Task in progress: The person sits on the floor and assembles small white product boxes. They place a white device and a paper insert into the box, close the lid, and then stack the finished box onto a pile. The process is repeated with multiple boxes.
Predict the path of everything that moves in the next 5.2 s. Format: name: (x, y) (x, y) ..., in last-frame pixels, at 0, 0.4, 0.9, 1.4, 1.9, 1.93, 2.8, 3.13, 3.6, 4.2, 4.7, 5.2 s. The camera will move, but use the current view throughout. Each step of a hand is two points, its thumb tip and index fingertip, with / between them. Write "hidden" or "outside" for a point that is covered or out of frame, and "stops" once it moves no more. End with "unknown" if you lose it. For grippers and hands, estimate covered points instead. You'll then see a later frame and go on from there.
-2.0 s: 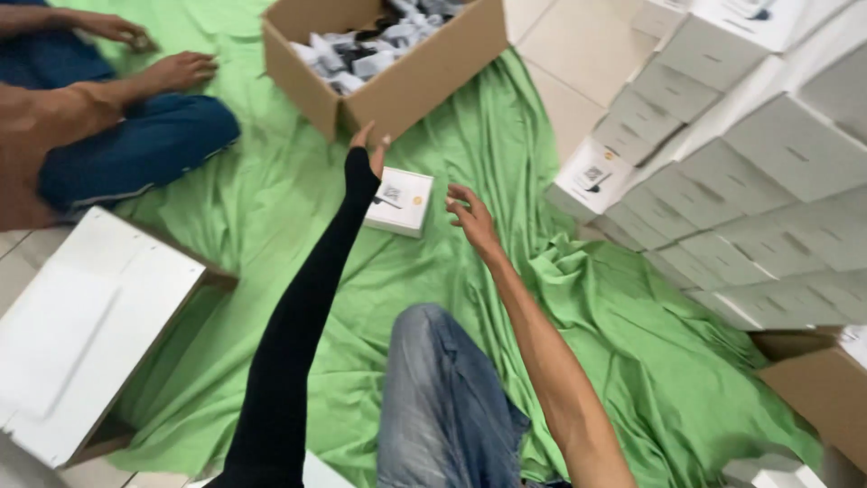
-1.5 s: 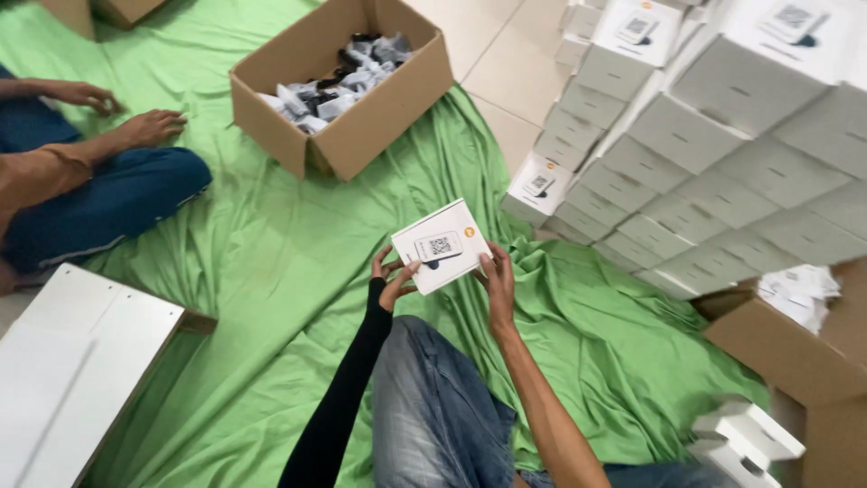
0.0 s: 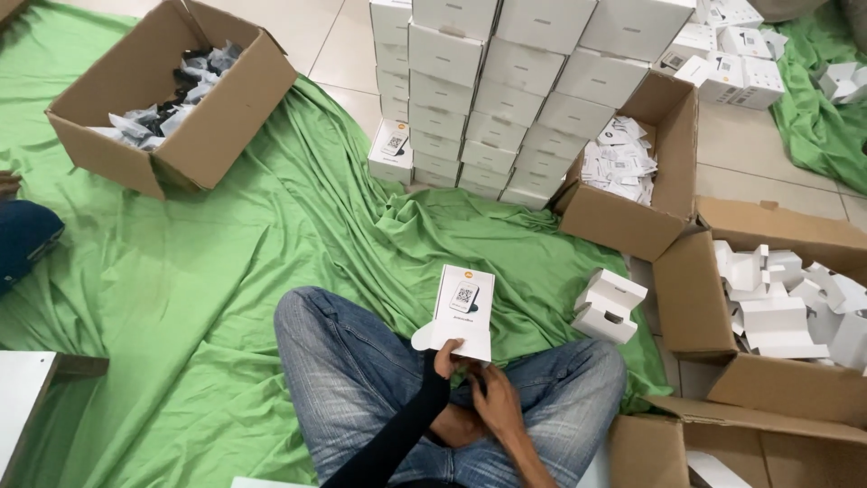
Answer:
white product box with QR picture: (462, 312) (468, 303) (466, 270) (477, 289) stops
white cardboard insert with round hole: hidden hidden (464, 293) (467, 293) (524, 272) (534, 274) outside outside outside stops
white cardboard insert with slot: hidden hidden hidden hidden (481, 304) (481, 304) (481, 304) (481, 304) (481, 304) (476, 302) (486, 270) (586, 292)
left hand: (459, 340)/(468, 340) (470, 317)/(478, 313) (447, 304)/(457, 269) (442, 309)/(454, 272) (493, 287)/(503, 236) (501, 287)/(512, 237) (692, 460)/(748, 456) (688, 460)/(739, 456) (598, 342)/(630, 317) (399, 266)/(383, 234) (464, 296)/(469, 283) (557, 309)/(565, 288)
right hand: (473, 380)/(476, 366) (454, 348)/(456, 330) (474, 303)/(475, 270) (482, 314)/(476, 275) (546, 303)/(562, 252) (556, 305)/(574, 253) outside outside (650, 405)/(668, 382) (483, 321)/(480, 306) (506, 301)/(502, 286) (610, 315)/(617, 301)

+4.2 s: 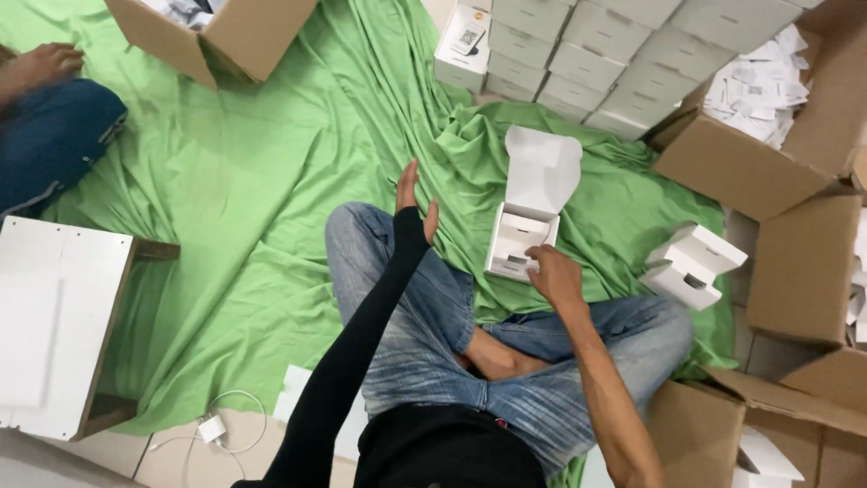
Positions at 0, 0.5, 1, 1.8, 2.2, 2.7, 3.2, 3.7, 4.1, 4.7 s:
white product box with QR picture: (526, 230) (526, 230) (526, 230) (526, 230) (526, 230) (522, 242) (515, 227) (512, 229) (510, 231) (501, 216)
white cardboard insert with slot: (520, 247) (540, 221) (647, 258) (690, 250) (683, 256) stops
left hand: (442, 202)/(427, 165) (511, 246)/(519, 233) (615, 274)/(631, 253) (684, 260)/(680, 216) (678, 269)/(654, 221) (512, 239)/(521, 219) (506, 241)/(508, 232) (510, 238)/(510, 232) (506, 249)/(525, 222) (501, 252)/(489, 218)
right hand: (525, 268)/(524, 251) (560, 261)/(558, 243) (676, 289)/(688, 273) (737, 269)/(755, 257) (712, 267)/(732, 260) (549, 253)/(550, 233) (512, 269)/(516, 246) (512, 270)/(514, 246) (513, 277)/(518, 239) (514, 259)/(529, 236)

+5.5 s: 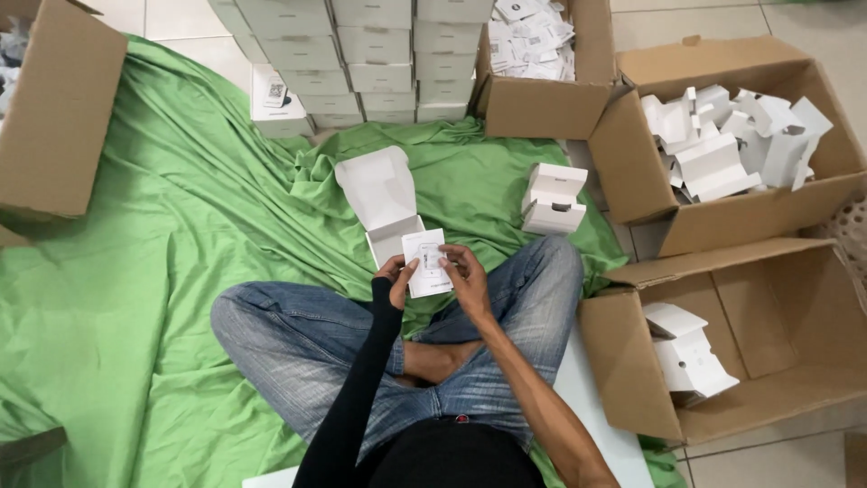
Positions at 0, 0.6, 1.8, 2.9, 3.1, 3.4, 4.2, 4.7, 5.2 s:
white product box with QR picture: (393, 233) (393, 233) (393, 233) (401, 237) (400, 236) (399, 241) (406, 262) stops
paper leaflets with QR card: (427, 262) (476, 238) (533, 31) hidden hidden hidden hidden hidden hidden
left hand: (413, 263)/(416, 258) (462, 228)/(458, 239) (510, 54)/(497, 40) (351, 204)/(357, 199) (346, 200)/(358, 197) (347, 207)/(361, 206) (372, 256)/(355, 233) (396, 304)/(381, 279) (399, 304)/(387, 287)
right hand: (441, 263)/(442, 250) (496, 243)/(507, 221) (589, 34)/(595, 19) (411, 183)/(410, 172) (420, 176)/(411, 175) (425, 187)/(423, 183) (432, 249)/(440, 222) (430, 294)/(438, 263) (432, 292)/(437, 269)

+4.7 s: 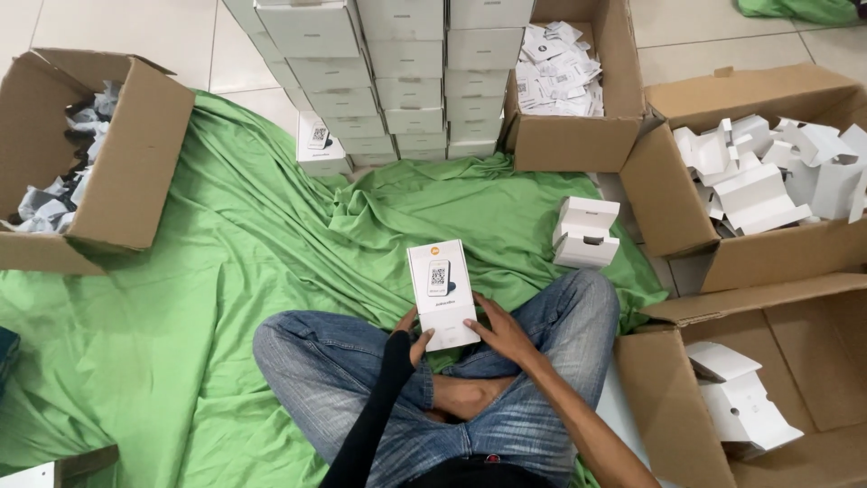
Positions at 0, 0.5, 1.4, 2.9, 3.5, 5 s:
white product box with QR picture: (442, 291) (443, 292) (440, 263) (430, 240) (432, 242) (440, 266)
left hand: (430, 329)/(416, 304) (433, 329)/(421, 312) (410, 274)/(410, 268) (421, 265)/(408, 224) (427, 295)/(421, 250) (438, 284)/(421, 245)
right hand: (465, 320)/(473, 290) (466, 318)/(472, 296) (467, 262)/(472, 255) (455, 255)/(454, 218) (459, 279)/(452, 246) (474, 269)/(476, 266)

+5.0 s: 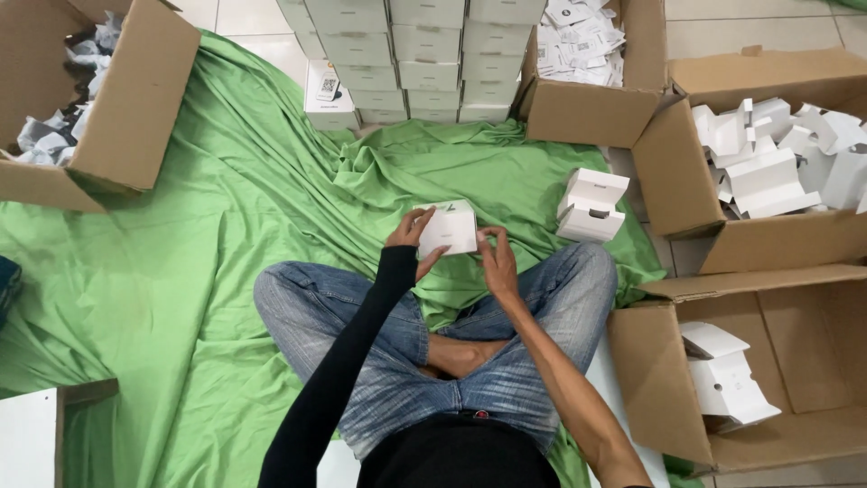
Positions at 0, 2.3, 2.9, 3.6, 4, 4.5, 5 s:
white product box with QR picture: hidden (133, 260) (133, 260) (132, 287) (182, 209) (403, 202) (444, 258)
left hand: (442, 248)/(428, 207) outside (173, 176)/(95, 127) (73, 307)/(94, 304) (140, 232)/(148, 241) (392, 242)/(388, 225) (437, 295)/(428, 285)
right hand: (479, 236)/(481, 233) outside (130, 203)/(108, 132) (143, 320)/(167, 273) (187, 219)/(205, 196) (421, 183)/(442, 155) (471, 277)/(475, 261)

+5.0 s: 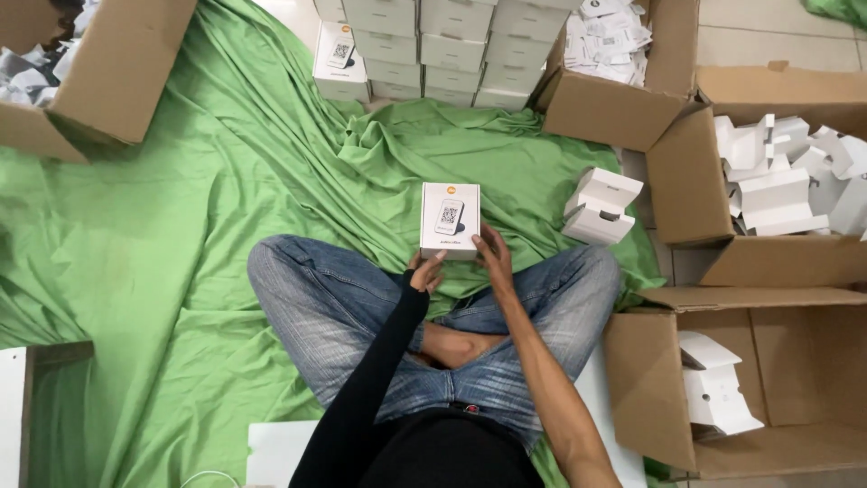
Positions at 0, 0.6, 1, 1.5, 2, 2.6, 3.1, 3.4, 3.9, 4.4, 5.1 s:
white cardboard insert with slot: (603, 205) (603, 205) (589, 200) (592, 192) (596, 156) (567, 188) (582, 154) (585, 154) (572, 160) (633, 138) (636, 139)
white cardboard insert with slot: (599, 211) (599, 211) (586, 206) (591, 197) (596, 159) (566, 192) (580, 157) (584, 158) (572, 165) (632, 142) (635, 144)
white product box with QR picture: (450, 220) (451, 214) (447, 201) stops
left hand: (441, 255)/(432, 246) (444, 238)/(422, 208) (566, 184)/(552, 178) (578, 187)/(570, 193) (565, 176)/(579, 134) (554, 182)/(539, 176) (570, 170)/(559, 155) (574, 169)/(558, 145) (558, 170)/(545, 150) (611, 143)/(593, 139) (595, 160)/(588, 152)
right hand: (477, 238)/(481, 224) (507, 236)/(513, 216) (645, 194)/(642, 194) (607, 192)/(600, 199) (584, 186)/(609, 156) (583, 182)/(582, 178) (604, 176)/(602, 172) (607, 174)/(608, 166) (602, 171)/(619, 163) (670, 143)/(663, 139) (635, 167)/(657, 140)

